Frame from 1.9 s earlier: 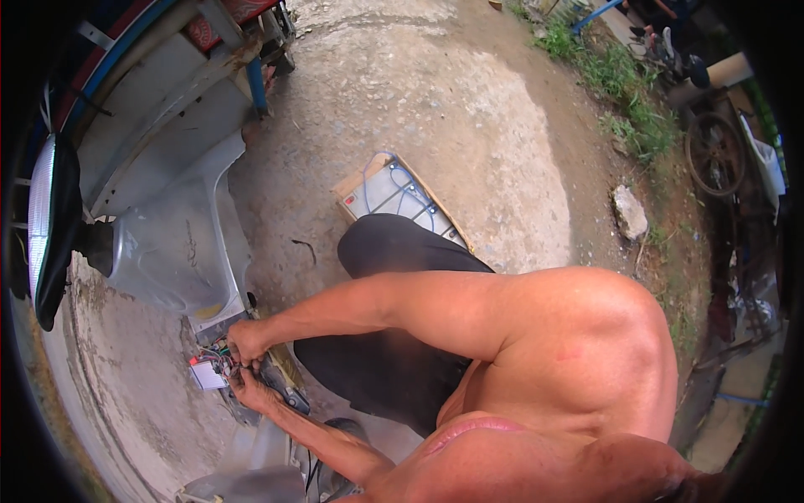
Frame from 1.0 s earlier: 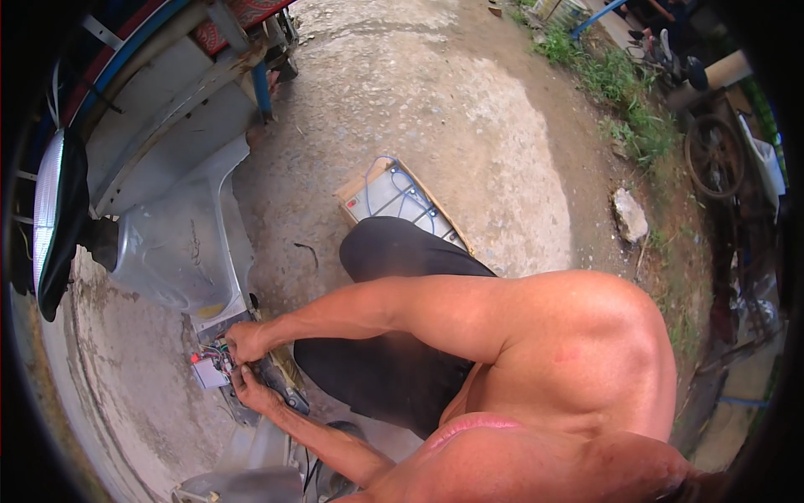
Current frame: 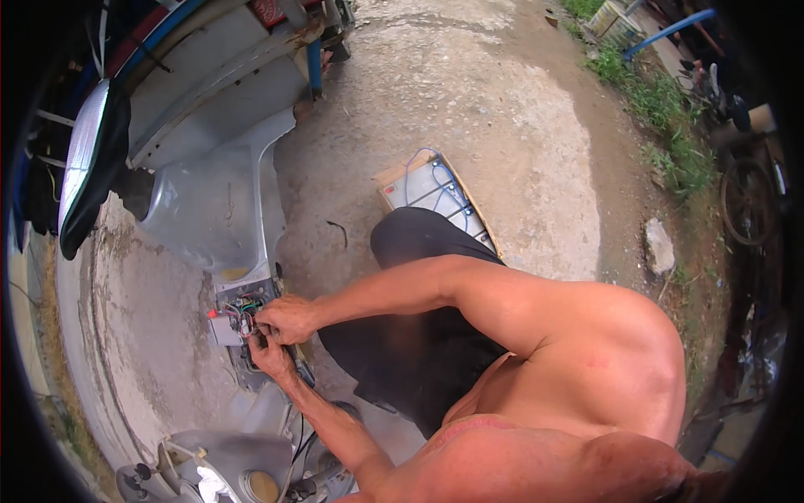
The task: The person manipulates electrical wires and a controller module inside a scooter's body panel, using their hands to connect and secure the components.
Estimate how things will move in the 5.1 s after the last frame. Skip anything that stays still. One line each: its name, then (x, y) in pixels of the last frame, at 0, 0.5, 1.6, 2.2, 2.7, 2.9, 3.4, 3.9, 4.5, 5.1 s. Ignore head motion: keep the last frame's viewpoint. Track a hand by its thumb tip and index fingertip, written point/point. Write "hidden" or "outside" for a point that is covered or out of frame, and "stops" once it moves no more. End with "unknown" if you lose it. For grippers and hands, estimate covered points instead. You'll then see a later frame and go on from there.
bundle of electrical wires with connectors: (249, 321) (255, 302) (242, 316) (243, 316) (246, 310) (242, 316) (246, 309) (250, 305) (245, 312) (235, 327)
left hand: (268, 326)/(263, 321) (278, 313)/(269, 310) (249, 323)/(249, 321) (251, 320)/(253, 317) (258, 317)/(258, 313) (256, 324)/(258, 320) (263, 320)/(259, 311) (266, 321)/(263, 316) (258, 325)/(255, 319) (248, 339)/(246, 329)
right hand: (277, 337)/(272, 329) (284, 320)/(279, 317) (263, 318)/(266, 312) (260, 319)/(256, 314) (269, 322)/(261, 316) (267, 328)/(260, 326) (269, 313)/(271, 306) (257, 326)/(277, 324) (265, 327)/(266, 317) (250, 333)/(251, 326)

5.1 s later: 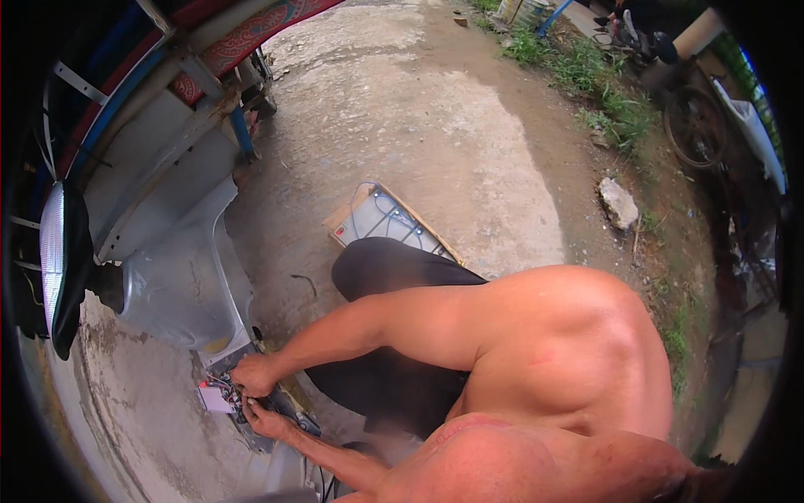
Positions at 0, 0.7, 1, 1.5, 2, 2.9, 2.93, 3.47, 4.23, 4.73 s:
bundle of electrical wires with connectors: (232, 391) (237, 375) (239, 381) (244, 381) (241, 382) (236, 387) (235, 380) (235, 386) (234, 378) (236, 377)
right hand: (248, 394)/(247, 387) (254, 387)/(252, 378) (248, 378)/(251, 374) (259, 383)/(254, 377) (252, 380)/(249, 380) (256, 386)/(247, 389) (255, 387)/(247, 389) (251, 388)/(250, 384) (251, 376)/(251, 371) (258, 383)/(257, 374)

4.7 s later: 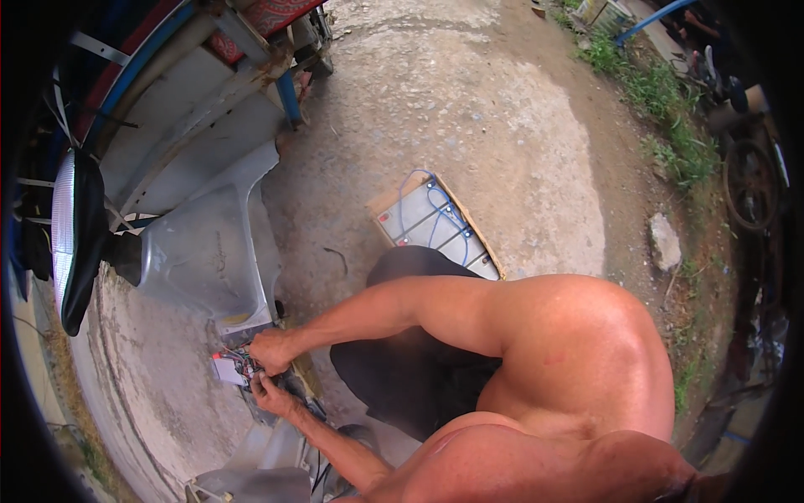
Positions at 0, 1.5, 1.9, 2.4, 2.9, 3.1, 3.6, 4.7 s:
right hand: (269, 372)/(268, 362) (261, 375)/(262, 366) (263, 371)/(265, 364) (261, 366)/(260, 360) (265, 369)/(269, 362) (265, 370)/(268, 368) (269, 360)/(262, 361) (700, 249)/(624, 4)

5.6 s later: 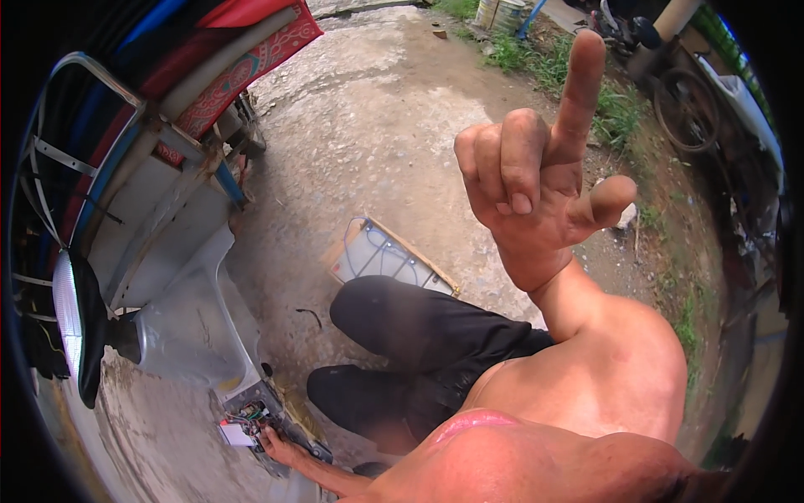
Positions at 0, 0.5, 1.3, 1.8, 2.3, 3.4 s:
right hand: (648, 224)/(599, 32) (676, 263)/(627, 53) (303, 418)/(296, 403) (281, 412)/(271, 404) (275, 415)/(278, 407) (276, 433)/(280, 424)

